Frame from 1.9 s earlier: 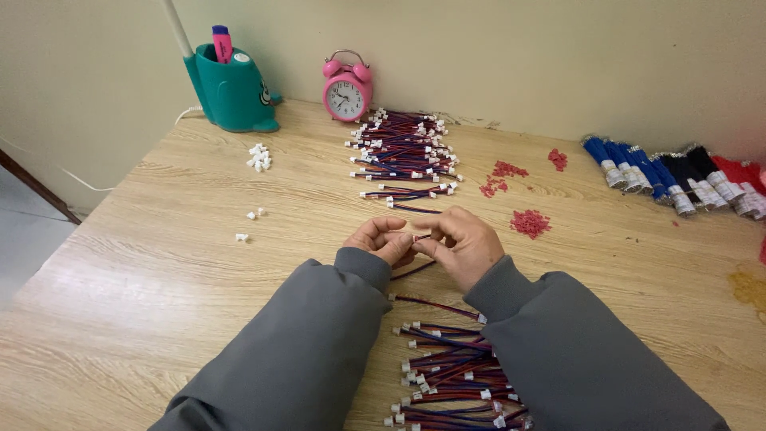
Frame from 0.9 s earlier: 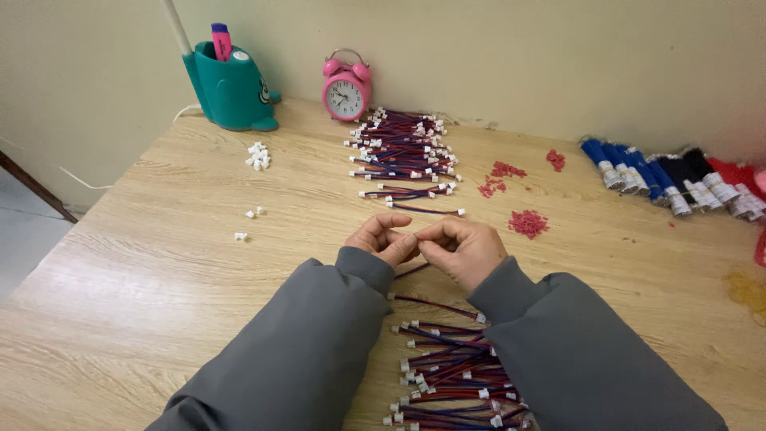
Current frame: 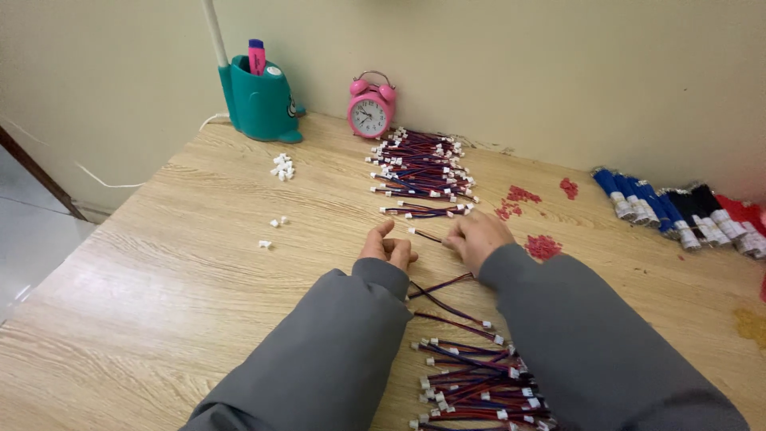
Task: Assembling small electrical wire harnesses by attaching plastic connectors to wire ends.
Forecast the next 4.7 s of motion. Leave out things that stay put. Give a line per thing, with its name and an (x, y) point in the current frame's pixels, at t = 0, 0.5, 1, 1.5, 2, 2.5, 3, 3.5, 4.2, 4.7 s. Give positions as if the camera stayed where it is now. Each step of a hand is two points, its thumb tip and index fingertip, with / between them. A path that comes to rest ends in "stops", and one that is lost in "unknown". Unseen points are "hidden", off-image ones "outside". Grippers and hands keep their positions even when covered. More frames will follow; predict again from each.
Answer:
red and blue wire with white connectors: (442, 241) (441, 250) (440, 250) (447, 256) (447, 259) (447, 262) (450, 251) (434, 248) (440, 253) (441, 254)
left hand: (403, 245)/(391, 226) (412, 246)/(411, 236) (411, 247)/(414, 236) (420, 247)/(416, 241) (419, 247)/(414, 242) (418, 246)/(413, 240) (417, 242)/(414, 237) (418, 239)/(411, 233) (422, 247)/(415, 236) (423, 244)/(417, 234)
right hand: (446, 242)/(455, 242) (541, 235)/(537, 232) (541, 256)/(525, 252) (529, 261)/(528, 254) (523, 257)/(524, 258) (513, 255)/(517, 258) (485, 235)/(483, 231) (434, 260)/(434, 241) (434, 255)/(431, 245) (431, 252)/(431, 242)

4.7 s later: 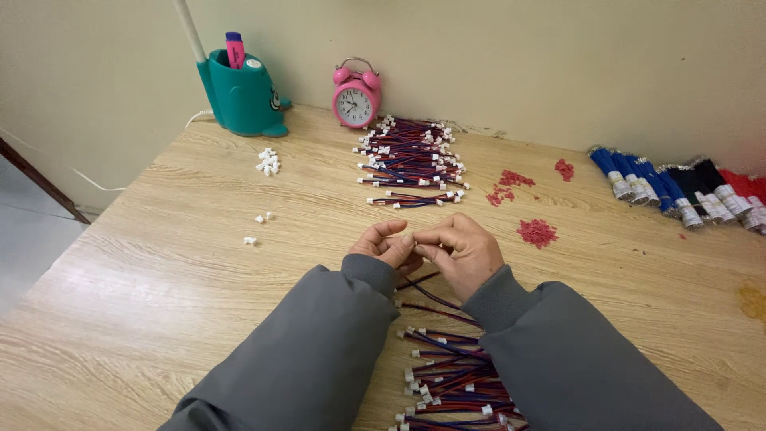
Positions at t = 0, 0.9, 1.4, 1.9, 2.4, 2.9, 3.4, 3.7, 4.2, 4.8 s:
red and blue wire with white connectors: (431, 245) (435, 244) (435, 248) (436, 278) stops
red and blue wire with white connectors: hidden hidden hidden hidden (423, 215) (429, 212) (426, 214) (425, 215) (435, 228) (430, 231)
red and blue wire with white connectors: hidden hidden hidden (407, 197) (408, 205) (413, 205) (409, 206) (421, 214) stops
left hand: (411, 236)/(405, 226) (411, 238)/(405, 225) (415, 242)/(408, 220) (405, 244)/(403, 220) (393, 240)/(363, 219) (395, 238)/(367, 219) (395, 236)/(368, 218) (386, 222)/(369, 216) (393, 229)/(395, 223) (387, 225)/(392, 223)
right hand: (417, 245)/(415, 235) (425, 249)/(423, 239) (427, 250)/(422, 245) (438, 205)/(437, 195) (441, 200)/(444, 198) (441, 213)/(444, 209) (434, 211)/(439, 211) (459, 213)/(465, 211) (486, 313)/(466, 301) outside/(445, 415)

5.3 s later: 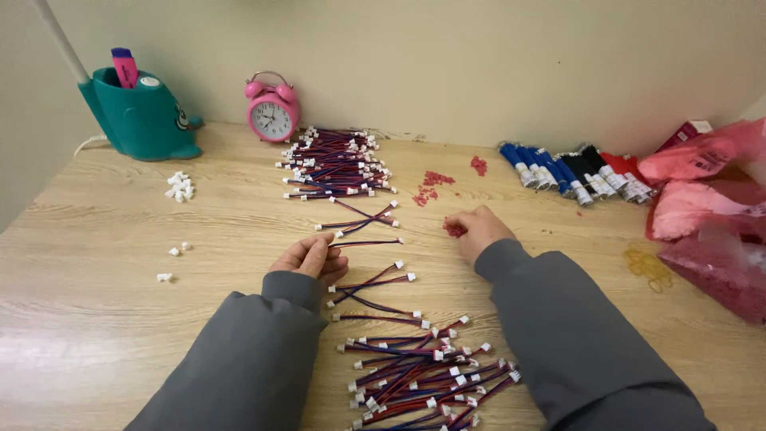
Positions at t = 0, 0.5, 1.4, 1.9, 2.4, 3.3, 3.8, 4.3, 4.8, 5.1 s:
red and blue wire with white connectors: (365, 243) (368, 242) (372, 238) (362, 247) (364, 246) (373, 239) (364, 222) (370, 226) stops
left hand: (323, 242)/(330, 238) (324, 242)/(332, 238) (337, 244)/(337, 238) (341, 248)/(340, 240) (341, 248)/(336, 235) (345, 249)/(336, 234) (325, 241)/(318, 230) stops
right hand: (467, 237)/(450, 226) (456, 228)/(449, 223) (393, 232)/(388, 216) (356, 258)/(354, 243) (355, 258)/(351, 242) (346, 252)/(345, 246) (366, 278)/(363, 269) (351, 327)/(359, 319) (363, 324)/(372, 316) (368, 314)/(375, 312)

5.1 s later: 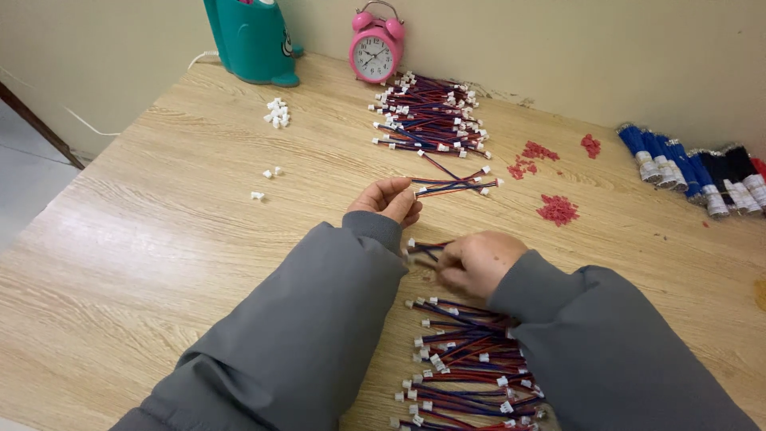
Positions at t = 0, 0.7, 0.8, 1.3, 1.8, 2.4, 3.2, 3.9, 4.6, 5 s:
right hand: (442, 277)/(448, 276) (428, 254)/(437, 244) (435, 241)/(435, 229) (449, 215)/(445, 209) (447, 214)/(445, 208) (445, 215)/(451, 200) (437, 240)/(438, 227) (437, 250)/(432, 244) (419, 248)/(429, 244) (428, 231)/(430, 224)

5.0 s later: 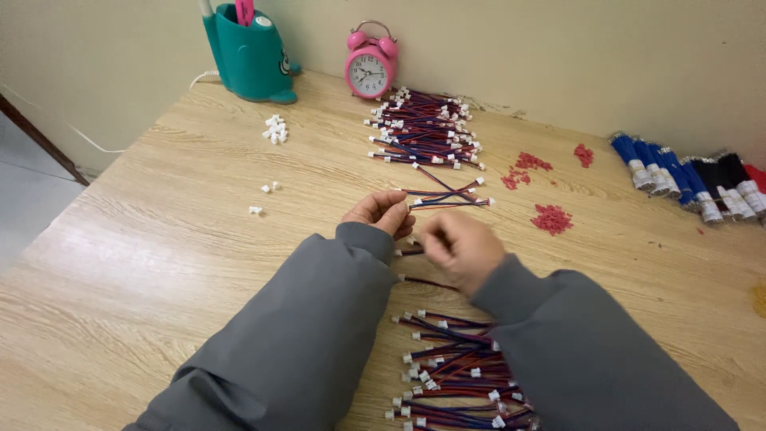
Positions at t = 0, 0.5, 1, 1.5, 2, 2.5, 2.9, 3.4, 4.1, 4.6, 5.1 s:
red and blue wire with white connectors: (451, 205) (447, 210) (448, 219) (451, 222) (450, 220) (451, 224) (452, 229) (451, 272) stops
red and blue wire with white connectors: (450, 194) (450, 194) (450, 194) (450, 194) (450, 194) (450, 194) (450, 194) (450, 194) (446, 205) (459, 206) (454, 222)
left hand: (403, 205)/(401, 196) (412, 210)/(408, 198) (420, 215)/(417, 199) (423, 218)/(419, 202) (424, 218)/(418, 199) (424, 220)/(417, 196) (431, 223)/(425, 200) (407, 217)/(418, 204) (413, 205)/(405, 187) (437, 209)/(437, 195) (430, 217)/(429, 208)
right hand: (423, 242)/(425, 235) (426, 233)/(426, 215) (434, 220)/(431, 211) (434, 220)/(434, 213) (432, 221)/(435, 215) (441, 226)/(437, 219) (440, 229)/(436, 219) (446, 228)/(451, 223) (460, 179)/(467, 185) (480, 224)/(477, 229) (484, 221)/(482, 221)

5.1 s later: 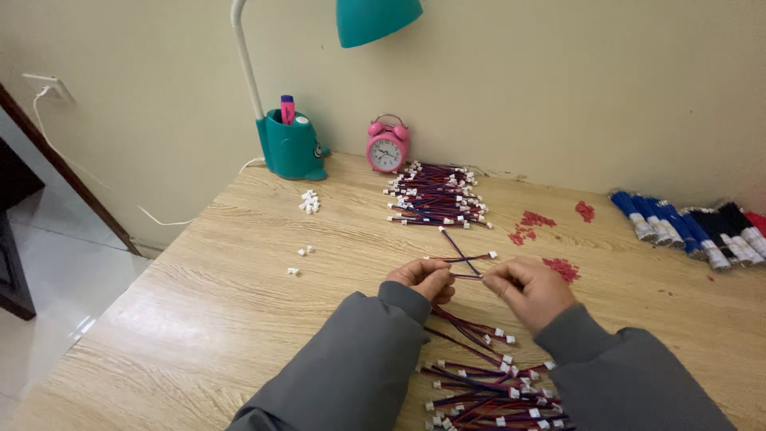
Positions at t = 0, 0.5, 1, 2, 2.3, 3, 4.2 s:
red and blue wire with white connectors: (469, 277) (475, 267) (476, 271) (477, 271) (475, 269) (473, 272) (485, 281)
right hand: (495, 274)/(494, 275) (574, 294)/(575, 289) (577, 287)/(568, 282) (516, 273)/(522, 265) (502, 277)/(503, 263) (488, 281)/(487, 271) (469, 285)/(474, 271)

